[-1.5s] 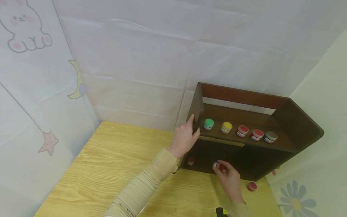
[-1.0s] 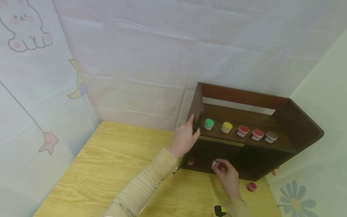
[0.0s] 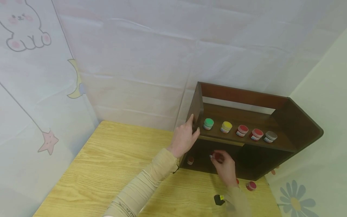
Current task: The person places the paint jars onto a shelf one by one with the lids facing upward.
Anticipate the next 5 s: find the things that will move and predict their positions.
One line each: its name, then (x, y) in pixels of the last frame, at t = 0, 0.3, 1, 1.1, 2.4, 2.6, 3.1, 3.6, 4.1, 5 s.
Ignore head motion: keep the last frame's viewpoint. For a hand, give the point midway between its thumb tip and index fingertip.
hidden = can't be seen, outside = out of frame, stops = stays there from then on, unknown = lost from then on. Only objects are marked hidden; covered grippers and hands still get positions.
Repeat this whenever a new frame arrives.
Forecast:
dark red paint jar: (216, 157) (215, 156) (211, 157) (211, 157) (204, 163) stops
right hand: (217, 156) (216, 155) (211, 157) (211, 157) (205, 162) (204, 162) (204, 162) (207, 160) (209, 162) (216, 164)

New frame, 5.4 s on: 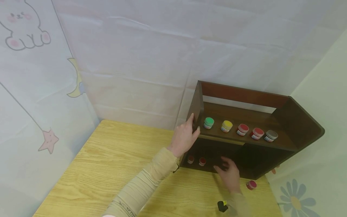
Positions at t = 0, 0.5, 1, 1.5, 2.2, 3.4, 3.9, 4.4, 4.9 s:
bright orange-red paint jar: (234, 181) (234, 181) (234, 181) (234, 181) (236, 180) (236, 174) (236, 169) (233, 165) (229, 162)
right hand: (222, 162) (232, 161) (238, 168) (237, 176) (237, 180) (237, 173) (236, 167) (234, 163) (231, 161)

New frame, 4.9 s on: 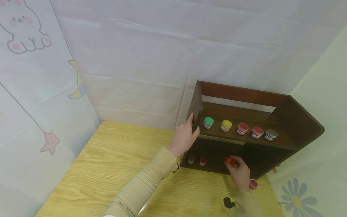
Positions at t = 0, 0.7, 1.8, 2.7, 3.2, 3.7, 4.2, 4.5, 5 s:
bright orange-red paint jar: (229, 162) (223, 164) (216, 164) (214, 162) stops
right hand: (232, 160) (225, 164) (218, 163) (217, 163) (218, 164) (217, 164) (224, 161) (228, 163) (237, 170)

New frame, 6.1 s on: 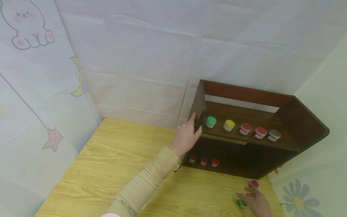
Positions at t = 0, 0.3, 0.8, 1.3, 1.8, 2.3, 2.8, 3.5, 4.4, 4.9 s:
dark green paint jar: (242, 203) (242, 203) (243, 202) (244, 202) (244, 202) (245, 199) (244, 196) (242, 178) (240, 170) (239, 168)
right hand: (245, 193) (246, 198) (245, 202) (244, 203) (245, 203) (246, 201) (244, 196) (244, 178) (242, 170) (240, 166)

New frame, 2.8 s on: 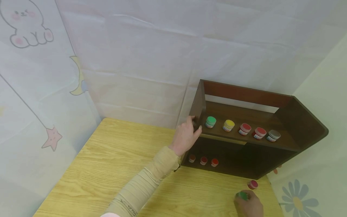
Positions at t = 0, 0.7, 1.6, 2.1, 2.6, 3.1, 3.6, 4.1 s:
dark green paint jar: (243, 196) (241, 177) (239, 170) (238, 168) (236, 165) (235, 162) (231, 162) (228, 165)
right hand: (243, 196) (244, 178) (241, 170) (239, 166) (239, 165) (236, 161) (235, 162) (232, 165)

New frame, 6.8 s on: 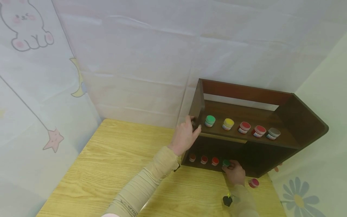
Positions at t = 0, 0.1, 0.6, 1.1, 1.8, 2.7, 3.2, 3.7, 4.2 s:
right hand: (231, 165) (231, 165) (231, 166) (237, 165) (245, 164) (262, 171) (258, 180) (257, 183) (259, 185)

